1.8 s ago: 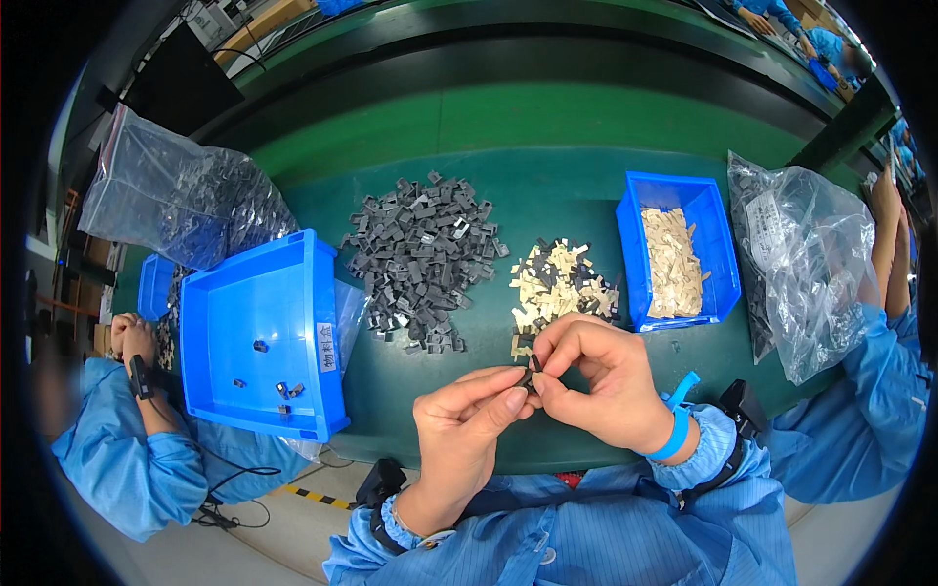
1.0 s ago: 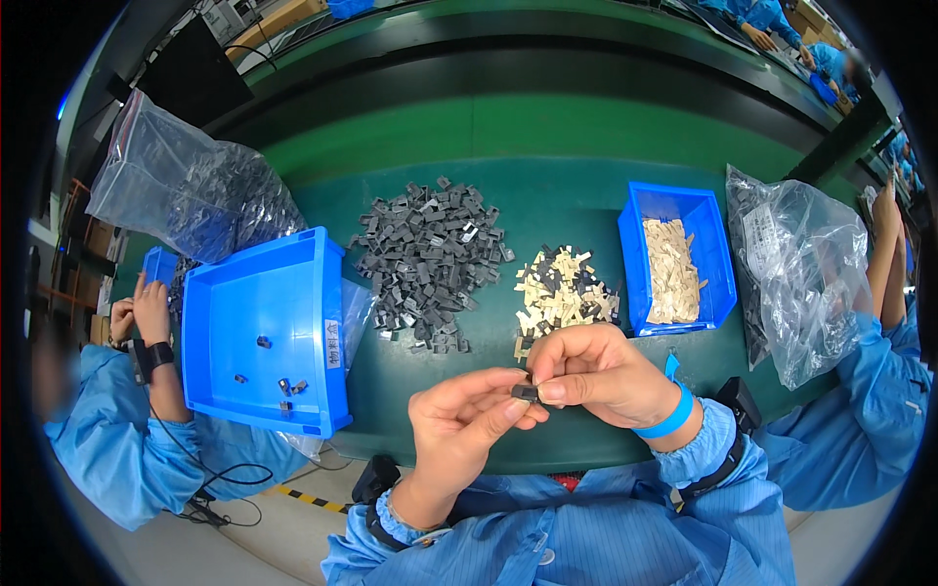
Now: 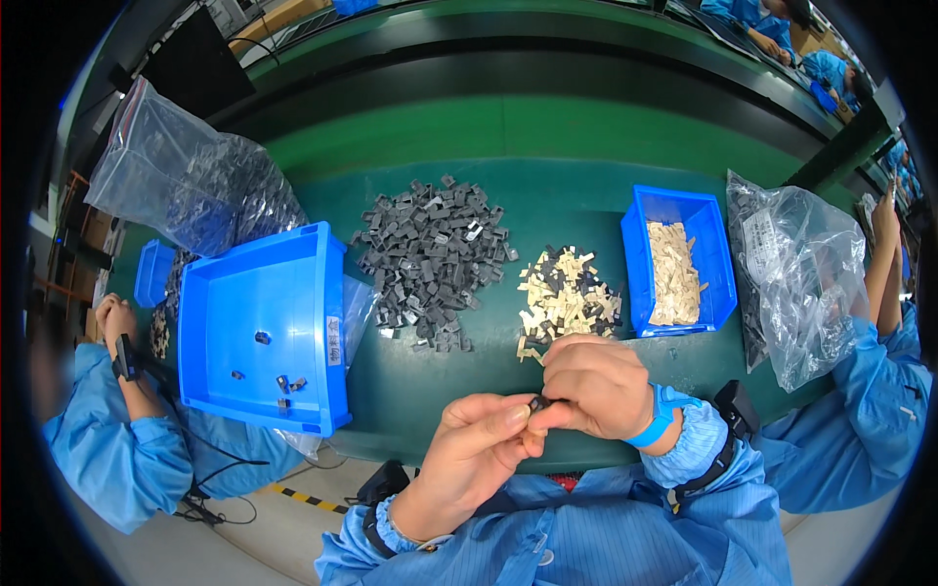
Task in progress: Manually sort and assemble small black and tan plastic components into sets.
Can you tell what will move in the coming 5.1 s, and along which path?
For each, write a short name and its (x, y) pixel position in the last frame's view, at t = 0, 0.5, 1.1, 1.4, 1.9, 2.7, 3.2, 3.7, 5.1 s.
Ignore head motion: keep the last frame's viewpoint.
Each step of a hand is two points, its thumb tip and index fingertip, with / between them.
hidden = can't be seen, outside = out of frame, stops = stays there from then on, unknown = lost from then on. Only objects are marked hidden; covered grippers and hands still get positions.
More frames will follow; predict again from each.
black plastic housing with film: (539, 403) (393, 356) (278, 308) stops
black and tan adhesive film piece: hidden hidden hidden (521, 328) (505, 360) (513, 379) (510, 376) (507, 374) (489, 373)
tan backing paper: hidden hidden hidden hidden hidden hidden hidden (522, 383) (607, 304)
left hand: (509, 411)/(528, 398) (257, 363)/(243, 341) (486, 377)/(489, 350) (495, 372)/(491, 346) (500, 370)/(500, 350) (510, 389)/(517, 382) (511, 398)/(511, 391) (498, 389)/(504, 375) (486, 383)/(490, 365)
right hand: (530, 430)/(551, 384) (540, 352)/(533, 337) (533, 359)/(529, 349) (534, 333)/(537, 331) (513, 369)/(510, 361) (527, 385)/(525, 367) (529, 388)/(526, 377) (530, 376)/(516, 367) (623, 306)/(620, 300)

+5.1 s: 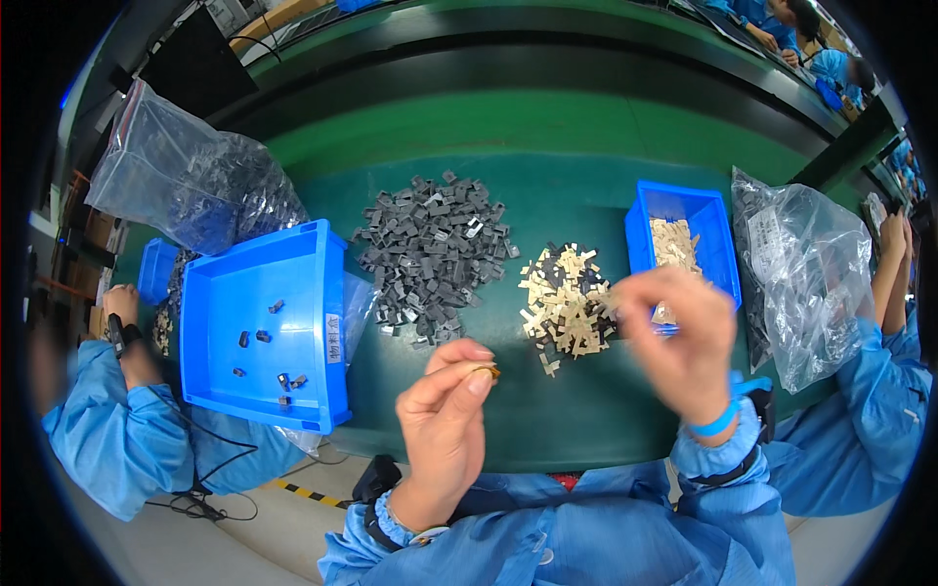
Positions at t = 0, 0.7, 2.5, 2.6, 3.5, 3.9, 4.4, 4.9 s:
black and tan adhesive film piece: (490, 372) (546, 409) (512, 398) (513, 396) (535, 364) (533, 363) (533, 364) hidden
left hand: (486, 383)/(490, 364) (525, 424)/(546, 427) (508, 396)/(512, 354) (507, 395)/(511, 352) (525, 398)/(524, 354) (526, 399)/(528, 358) (528, 398)/(529, 359) (510, 397)/(510, 355)
right hand: (627, 305)/(624, 299) (562, 408)/(560, 400) (533, 408)/(530, 392) (531, 408)/(529, 392) (542, 375)/(543, 372) (541, 378)/(542, 375) (539, 379)/(543, 377) (531, 380)/(538, 360)

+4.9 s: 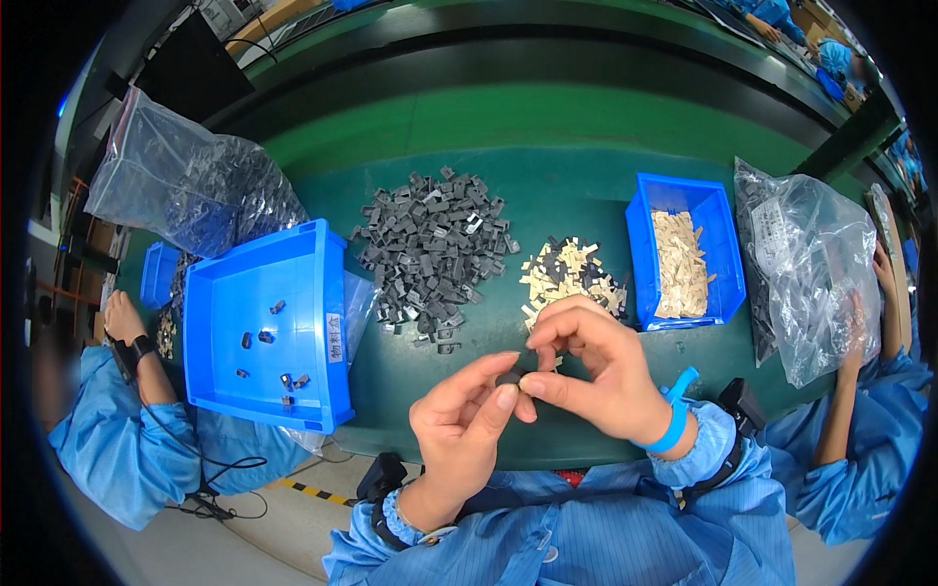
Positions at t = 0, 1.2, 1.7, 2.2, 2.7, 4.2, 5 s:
black plastic housing: (511, 379) (524, 412) (379, 390) (277, 362) stops
left hand: (510, 395)/(510, 352) (478, 416)/(514, 403) (273, 361)/(260, 338) (533, 345)/(539, 320) (539, 345)/(537, 337) (514, 365)/(523, 343) (518, 388)/(523, 365)
right hand: (531, 377)/(538, 357) (523, 419)/(554, 394) (558, 398)/(548, 387) (561, 402)/(563, 395) (716, 249)/(720, 248) (557, 366)/(554, 352) (566, 375)/(565, 361)

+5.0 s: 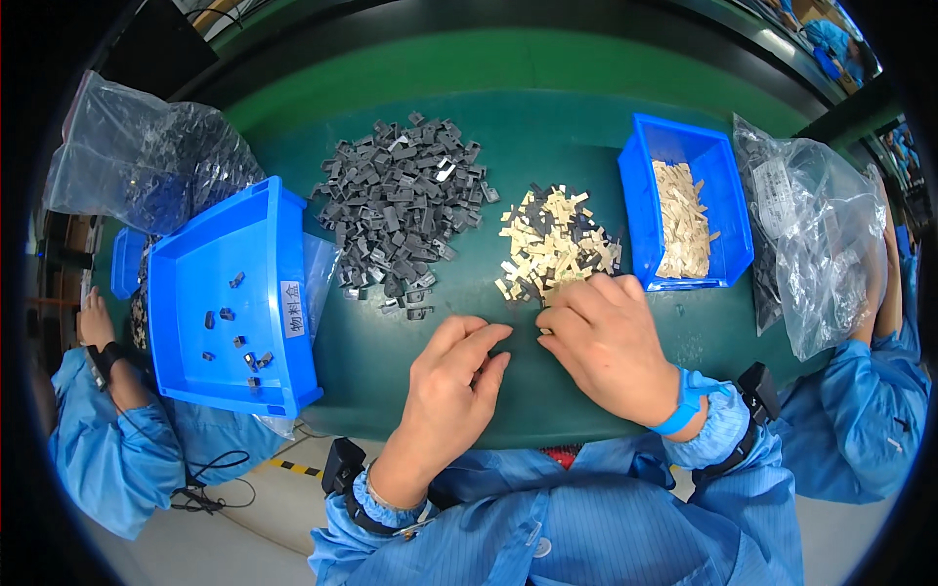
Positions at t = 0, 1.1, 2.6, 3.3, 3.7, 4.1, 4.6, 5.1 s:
black and tan adhesive film piece: (545, 331) (543, 349) (512, 357) (514, 351) (494, 357) (544, 390) (518, 380) (520, 310)
black plastic housing: (419, 314) (419, 314) (419, 314) (419, 314) (419, 314) (419, 314) (419, 314) (459, 310)
tan backing paper: hidden hidden (523, 369) (519, 366) (720, 203) hidden hidden hidden
left hand: (500, 357)/(505, 330) (534, 359)/(534, 349) (508, 367)/(515, 346) (507, 365)/(513, 346) (491, 369)/(479, 353) (521, 406)/(537, 395) (499, 383)/(489, 365) (440, 296)/(428, 272)
right hand: (554, 342)/(553, 326) (559, 357)/(560, 340) (533, 366)/(525, 359) (532, 358)/(518, 351) (734, 206)/(736, 206) (593, 353)/(594, 339) (536, 362)/(542, 357) (536, 318)/(542, 309)

